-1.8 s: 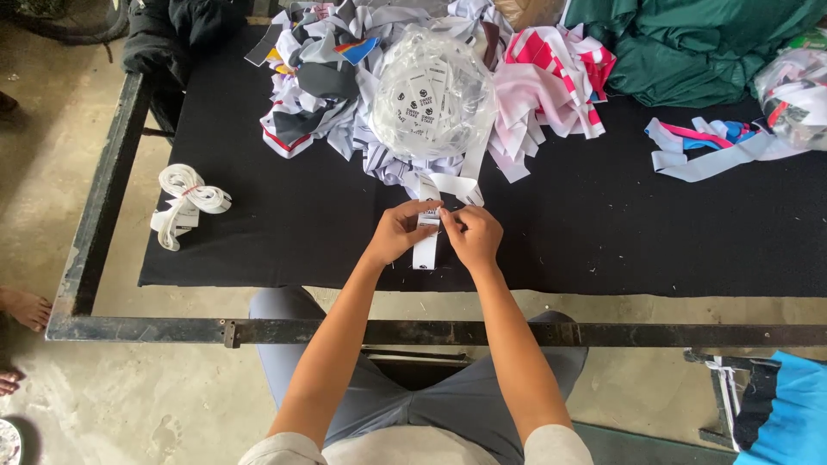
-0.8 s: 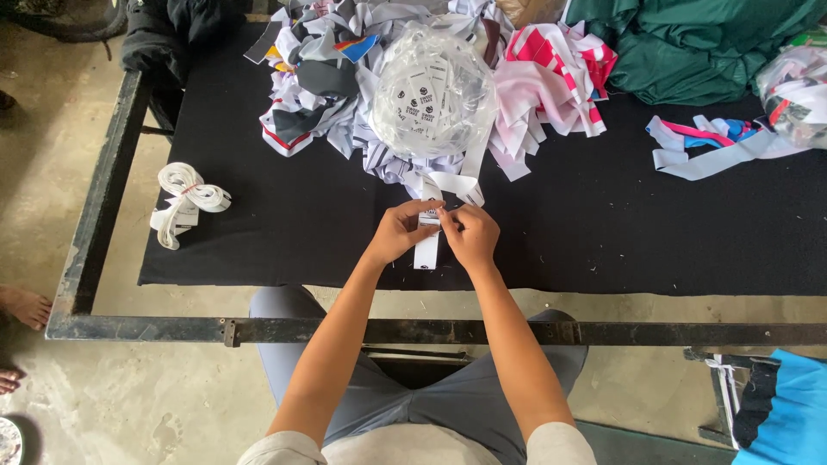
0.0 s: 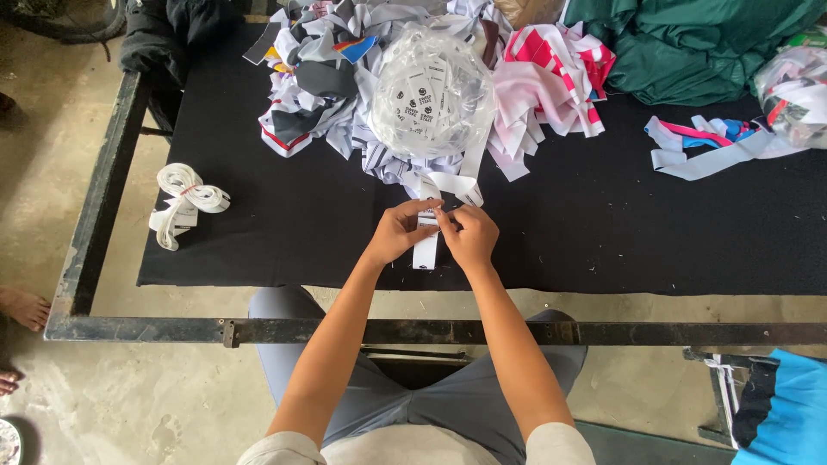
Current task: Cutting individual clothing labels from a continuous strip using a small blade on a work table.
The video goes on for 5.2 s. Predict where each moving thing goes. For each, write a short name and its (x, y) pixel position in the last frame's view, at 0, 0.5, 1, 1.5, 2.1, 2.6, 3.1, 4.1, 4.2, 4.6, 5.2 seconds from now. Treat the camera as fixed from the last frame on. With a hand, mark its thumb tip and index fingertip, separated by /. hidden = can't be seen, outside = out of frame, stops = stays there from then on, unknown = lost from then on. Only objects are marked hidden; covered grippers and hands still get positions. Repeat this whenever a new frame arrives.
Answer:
red and green thread snips: (454, 220) (501, 201) (522, 213) stops
single white clothing label: (425, 244) (419, 229) (419, 220) (450, 203) (437, 221) (443, 201) (449, 217) (434, 197) (435, 197) (461, 148) (432, 111)
left hand: (437, 231)/(440, 202) (422, 212)/(411, 181) (424, 210)/(415, 191) (442, 218)/(434, 208) (412, 207)/(416, 200) (406, 193)/(405, 190) (453, 231)/(445, 226) (408, 195)/(409, 210) (409, 195)/(411, 208) (427, 206)/(429, 214) (434, 207)/(434, 215)
right hand: (435, 210)/(448, 225) (511, 194)/(507, 203) (429, 216)/(432, 209) (451, 203)/(453, 204) (444, 224)/(444, 232) (448, 217)/(452, 221) (462, 200)/(464, 203) (461, 202)/(458, 197) (462, 201)/(460, 196) (477, 149)/(471, 148) (443, 94)/(441, 102)

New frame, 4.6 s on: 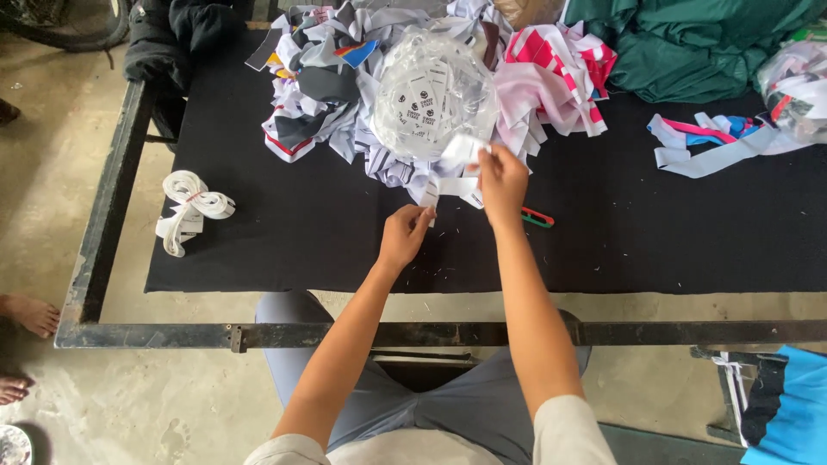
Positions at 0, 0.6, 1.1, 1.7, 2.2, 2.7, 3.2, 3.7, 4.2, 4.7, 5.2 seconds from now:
single white clothing label: (464, 151) (434, 114) (420, 114) stops
left hand: (431, 209)/(433, 217) (438, 210)/(438, 218) (437, 212)/(437, 213) (433, 211)/(435, 214) (425, 208)/(431, 221) (429, 209)/(433, 231) (420, 205)/(418, 236) (417, 204)/(419, 226) (424, 209)/(430, 206) (431, 220)/(423, 184) (426, 232)/(438, 200)
right hand: (480, 152)/(474, 151) (444, 97)/(443, 105) (436, 118)/(438, 102) (435, 219)/(436, 199) (443, 221)/(436, 203) (461, 217)/(452, 196) (486, 211)/(487, 187) (470, 216)/(474, 183) (448, 224)/(453, 199) (447, 226)/(442, 199) (482, 221)/(472, 190)

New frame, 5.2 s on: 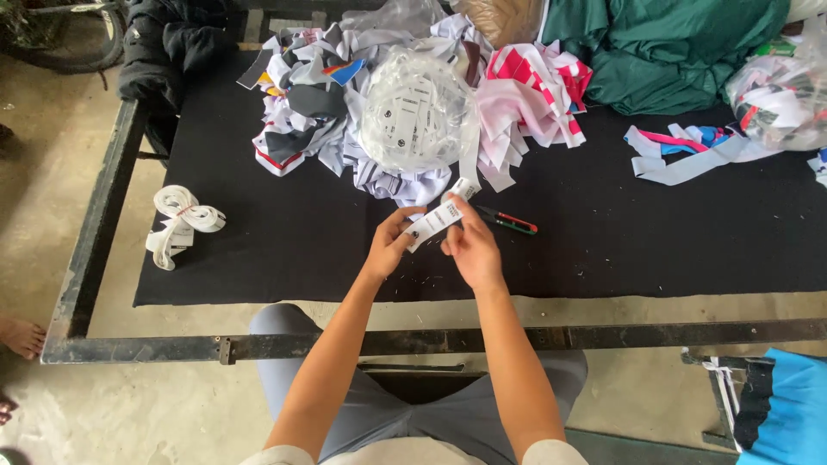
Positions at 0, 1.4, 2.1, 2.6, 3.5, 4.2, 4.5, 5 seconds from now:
long white printed label strip: (446, 211) (443, 220) (416, 209) (436, 212) (451, 216) (446, 206) (441, 203) (438, 208)
left hand: (412, 240)/(424, 209) (422, 222)/(433, 219) (390, 208)/(394, 198) (430, 228)/(432, 222) (440, 243)/(449, 243) (430, 228)/(414, 194) (418, 222)/(409, 198) (414, 218)/(403, 195)
right hand: (465, 228)/(456, 198) (416, 254)/(413, 263) (430, 214)/(436, 208) (450, 214)/(445, 208) (475, 206)/(454, 195) (439, 217)/(434, 219) (447, 219)/(441, 212) (444, 220)/(443, 199)

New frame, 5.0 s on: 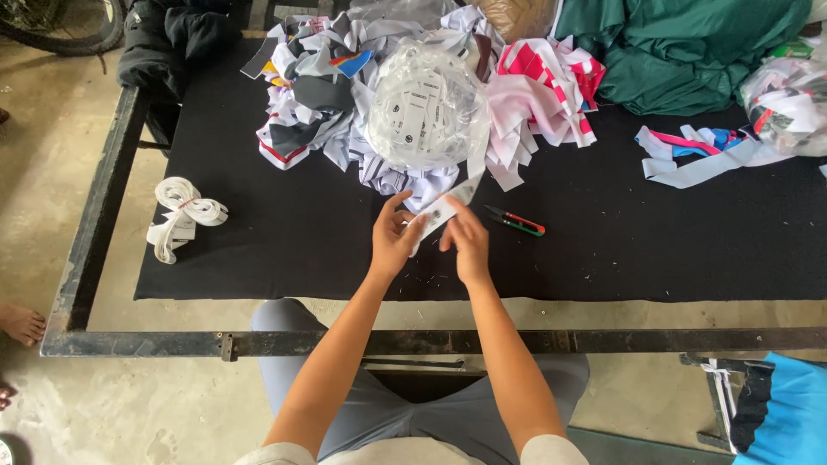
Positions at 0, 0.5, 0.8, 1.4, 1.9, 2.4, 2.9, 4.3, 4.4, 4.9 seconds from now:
long white printed label strip: (446, 207) (452, 210) (451, 213) (447, 209) (474, 205) (482, 209) (489, 211) (429, 216) (429, 219) (419, 197)
left hand: (421, 217)/(410, 193) (397, 206)/(388, 185) (402, 208)/(393, 186) (415, 215)/(407, 194) (373, 199)/(365, 186) (347, 196)/(335, 184) (303, 201)/(291, 196) (437, 240)/(435, 229) (435, 239)/(434, 233) (396, 205)/(397, 220)
right hand: (452, 219)/(451, 197) (468, 210)/(496, 190) (407, 249)/(414, 211) (460, 221)/(478, 188) (507, 214)/(553, 202) (514, 220)/(568, 214) (540, 219)/(602, 230) (415, 238)/(423, 215) (418, 239)/(430, 210) (399, 252)/(415, 206)

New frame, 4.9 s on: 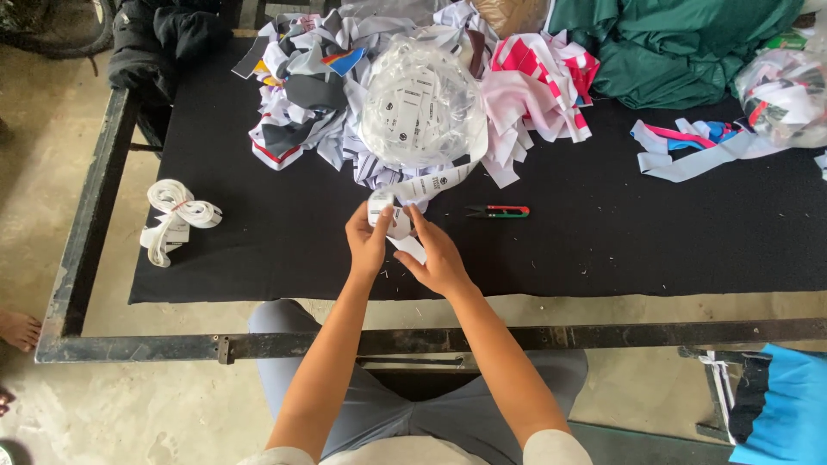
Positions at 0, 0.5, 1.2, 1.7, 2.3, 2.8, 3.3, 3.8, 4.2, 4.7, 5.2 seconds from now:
red and green thread snips: (500, 211) (500, 211) (500, 211) (500, 211) (500, 211) (500, 211) (500, 211) (487, 222) (508, 218) (439, 251) (493, 233)
long white printed label strip: (413, 196) (416, 210) (442, 215) (456, 205) (477, 210) (463, 211) (442, 215) (429, 197) (429, 196) (432, 197) (444, 209)
left hand: (390, 206)/(392, 220) (423, 221)/(424, 211) (414, 224)/(424, 209) (337, 204)/(334, 182) (333, 198)/(323, 186) (372, 202)/(362, 181) (402, 212)/(384, 177) (405, 217)/(394, 186) (406, 218)/(390, 182) (421, 236)/(406, 186) (433, 247)/(429, 201)
right hand: (394, 252)/(409, 205) (416, 242)/(430, 200) (444, 228)/(484, 183) (516, 207)/(543, 191) (515, 208)/(566, 207) (440, 226)/(447, 208) (464, 216)/(463, 198) (497, 230)/(502, 205) (515, 220)/(517, 219) (419, 230)/(430, 235) (455, 212)/(459, 209)

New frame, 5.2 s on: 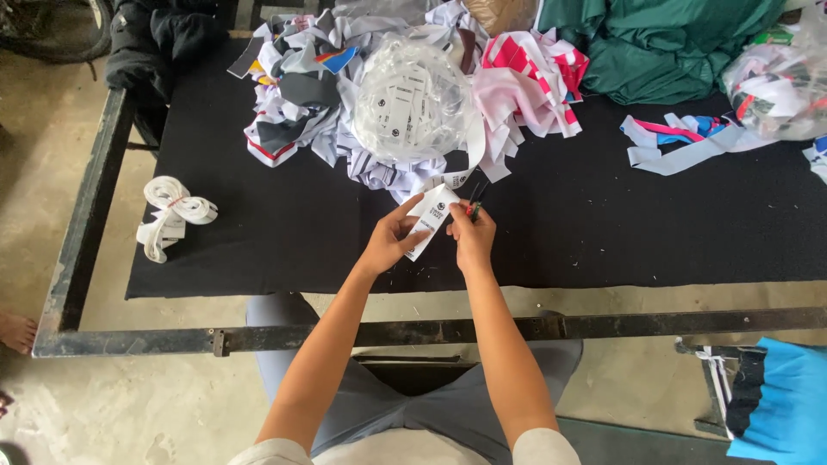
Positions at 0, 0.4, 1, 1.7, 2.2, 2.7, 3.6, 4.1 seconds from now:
red and green thread snips: (474, 207) (462, 207) (447, 212) (426, 233) (459, 213) (445, 219) (422, 230) (474, 204)
long white printed label strip: (437, 201) (429, 199) (425, 187) (421, 189) (424, 188) (425, 186) (424, 187) (423, 196)
left hand: (427, 238)/(422, 193) (422, 237)/(420, 203) (418, 226)/(419, 193) (415, 228)/(428, 215) (429, 239)/(432, 230) (393, 206)/(409, 198) (419, 228)/(420, 224) (411, 213)/(409, 216)
right hand: (448, 204)/(452, 202) (441, 207)/(445, 204) (429, 214)/(435, 225) (411, 242)/(426, 249) (439, 212)/(445, 220) (417, 227)/(417, 224) (414, 243)/(427, 251) (448, 207)/(445, 213)

